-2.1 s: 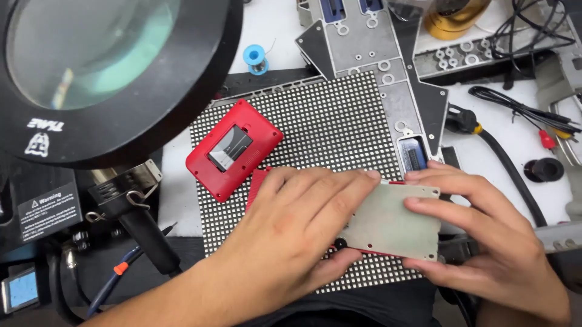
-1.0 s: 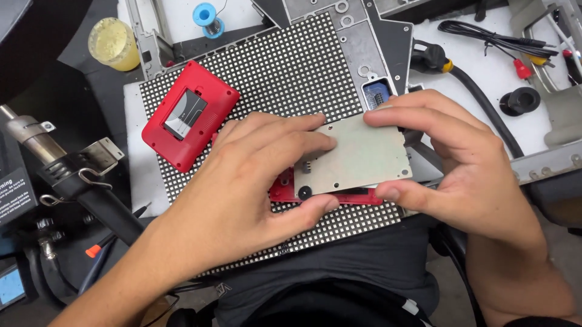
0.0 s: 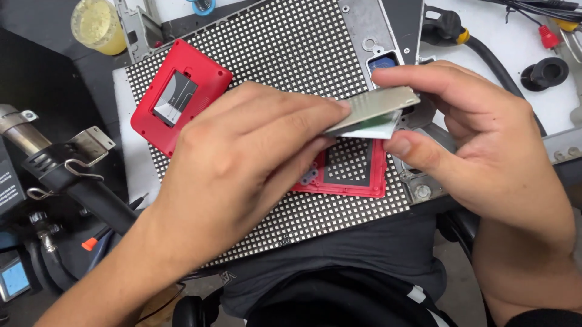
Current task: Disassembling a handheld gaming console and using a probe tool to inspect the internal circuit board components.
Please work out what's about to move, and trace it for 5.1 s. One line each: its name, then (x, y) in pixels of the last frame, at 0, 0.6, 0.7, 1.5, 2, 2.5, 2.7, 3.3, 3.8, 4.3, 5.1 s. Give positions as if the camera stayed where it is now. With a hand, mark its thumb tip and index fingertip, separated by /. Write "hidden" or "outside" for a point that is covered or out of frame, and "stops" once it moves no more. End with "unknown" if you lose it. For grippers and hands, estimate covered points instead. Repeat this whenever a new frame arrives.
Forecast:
green circuit board with pale back: (359, 111) (330, 91) (324, 88) (271, 77) (287, 42) (296, 27) (296, 25) (281, 26) stops
white-framed LCD screen: (368, 130) (350, 104) (344, 101) (293, 68) (313, 26) (326, 15) (323, 11) (313, 29) (309, 39) (306, 28) (301, 30)
left hand: (324, 134)/(339, 113) (308, 117)/(324, 92) (302, 115)/(319, 91) (247, 96)/(273, 69) (243, 132)/outside (237, 109)/(209, 58) (230, 100)/(212, 62) (222, 76)/(224, 61) (220, 70)/(223, 58) (223, 68)/(225, 58) (298, 75)/(253, 6)
right hand: (391, 135)/(382, 76) (375, 105)/(379, 67) (375, 101)/(384, 86) (314, 62)/(290, 39) (316, 3)/outside outside outside (325, 13)/outside (327, 1)/(309, 6) outside outside/(312, 1)

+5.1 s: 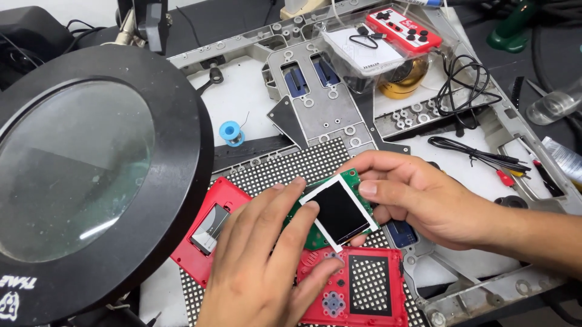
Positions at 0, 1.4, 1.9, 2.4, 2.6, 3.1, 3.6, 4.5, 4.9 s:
green circuit board with pale back: (323, 211) (324, 223) (332, 221) (330, 218) (329, 220) (325, 223) (330, 224) (334, 226) (319, 228)
white-framed LCD screen: (338, 212) (334, 224) (335, 225) (340, 229) (334, 225) (327, 230) (325, 239) (329, 244) (318, 222)
left hand: (342, 253)/(310, 206) (336, 251)/(317, 202) (335, 251)/(317, 202) (334, 250)/(324, 203) (333, 251)/(320, 205) (323, 247)/(308, 203) (321, 243)/(314, 210) (327, 245)/(313, 220) (312, 240)/(299, 200)
right hand: (359, 187)/(339, 180) (359, 206)/(335, 192) (359, 205)/(325, 188) (354, 232)/(331, 190) (353, 229)/(330, 192) (352, 247)/(328, 196) (356, 229)/(332, 198) (364, 237)/(333, 204) (351, 231)/(320, 198)

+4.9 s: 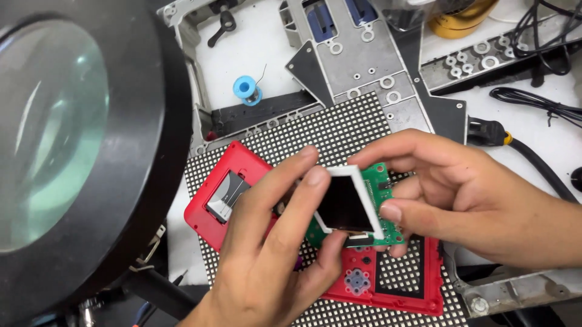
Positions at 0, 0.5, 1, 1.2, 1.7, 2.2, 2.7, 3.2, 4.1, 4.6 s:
green circuit board with pale back: (346, 207) (328, 216) (326, 218) (328, 216) (329, 214) (324, 207) (323, 207) (326, 218) (329, 221) (329, 223)
white-framed LCD screen: (344, 202) (331, 193) (326, 188) (330, 193) (333, 184) (334, 178) (338, 193) (334, 194) stops
left hand: (336, 221)/(320, 175) (323, 222)/(300, 177) (324, 230)/(300, 173) (324, 230)/(300, 173) (321, 229)/(300, 176) (319, 223)/(309, 186) (337, 248)/(329, 242) (321, 243)/(327, 245) (321, 240)/(327, 251) (324, 240)/(327, 251)
right hand: (387, 213)/(348, 169) (380, 214)/(350, 178) (374, 215)/(344, 182) (379, 213)/(348, 180) (376, 212)/(351, 178) (371, 210)/(346, 164) (374, 218)/(348, 165) (378, 232)/(352, 177) (379, 241)/(358, 188) (377, 245)/(357, 191)

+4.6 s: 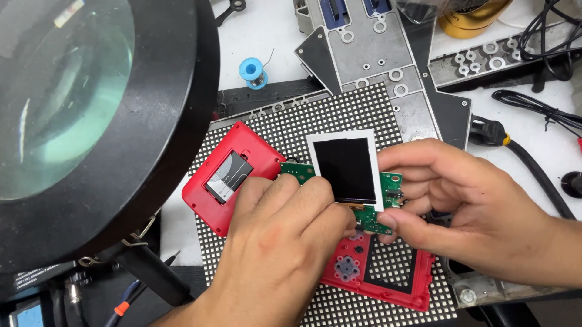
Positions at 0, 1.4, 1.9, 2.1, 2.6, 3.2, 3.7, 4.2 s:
left hand: (337, 215)/(337, 227) (343, 220)/(356, 224) (343, 233)/(345, 230) (344, 236)/(349, 231) (347, 235)/(346, 235) (338, 231)/(355, 231) (339, 226)/(346, 236) (339, 224)/(354, 223)
right hand: (387, 224)/(370, 170) (390, 225)/(372, 169) (387, 232)/(367, 176) (385, 232)/(366, 176) (387, 226)/(368, 175) (388, 219)/(371, 166) (386, 217)/(363, 162) (384, 216)/(358, 163)

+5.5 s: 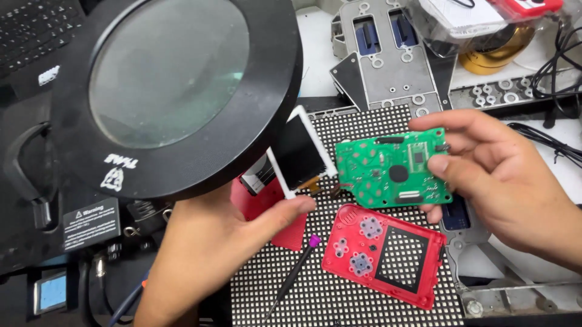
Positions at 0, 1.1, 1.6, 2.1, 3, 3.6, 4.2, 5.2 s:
green circuit board with pale back: (393, 169) (398, 169) (396, 189) (389, 191) (389, 180) (390, 179) (389, 175) (388, 172)
white-framed LCD screen: (297, 152) (268, 167) (291, 149) stops
left hand: (308, 203)/(255, 200) (284, 205)/(247, 189) (339, 263)/(309, 164) (349, 236)/(334, 156) (323, 221)/(328, 169) (323, 218)/(325, 166) (328, 219)/(324, 169) (322, 214)/(315, 165)
right hand: (432, 164)/(410, 129) (437, 155)/(412, 123) (440, 174)/(412, 139) (436, 177)/(410, 137) (438, 172)/(421, 131) (441, 172)/(423, 133) (439, 172)/(425, 132) (435, 169)/(423, 129)

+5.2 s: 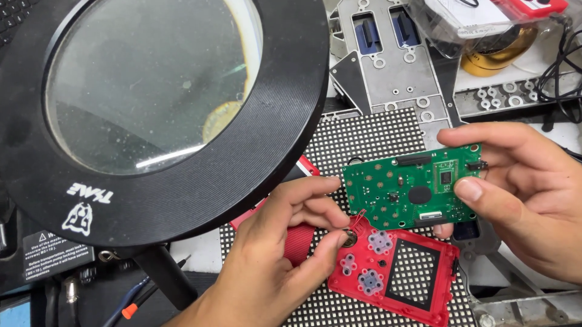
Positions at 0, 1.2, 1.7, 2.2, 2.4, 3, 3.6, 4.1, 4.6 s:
green circuit board with pale back: (413, 189) (418, 189) (419, 192) (409, 181) (400, 185) (395, 195) (394, 210) (379, 213) (373, 204)
left hand: (340, 239)/(332, 184) (346, 230)/(342, 182) (346, 226)/(346, 183) (339, 209)/(351, 195) (324, 206)/(342, 196) (320, 212)/(333, 196) (316, 214)/(328, 193) (311, 223)/(323, 211) (303, 214)/(316, 207)
right hand: (462, 184)/(445, 138) (504, 165)/(446, 141) (504, 171)/(447, 147) (478, 158)/(430, 138) (474, 168)/(426, 140) (477, 184)/(432, 155) (467, 218)/(449, 184) (432, 241)/(428, 202) (424, 242)/(418, 201)

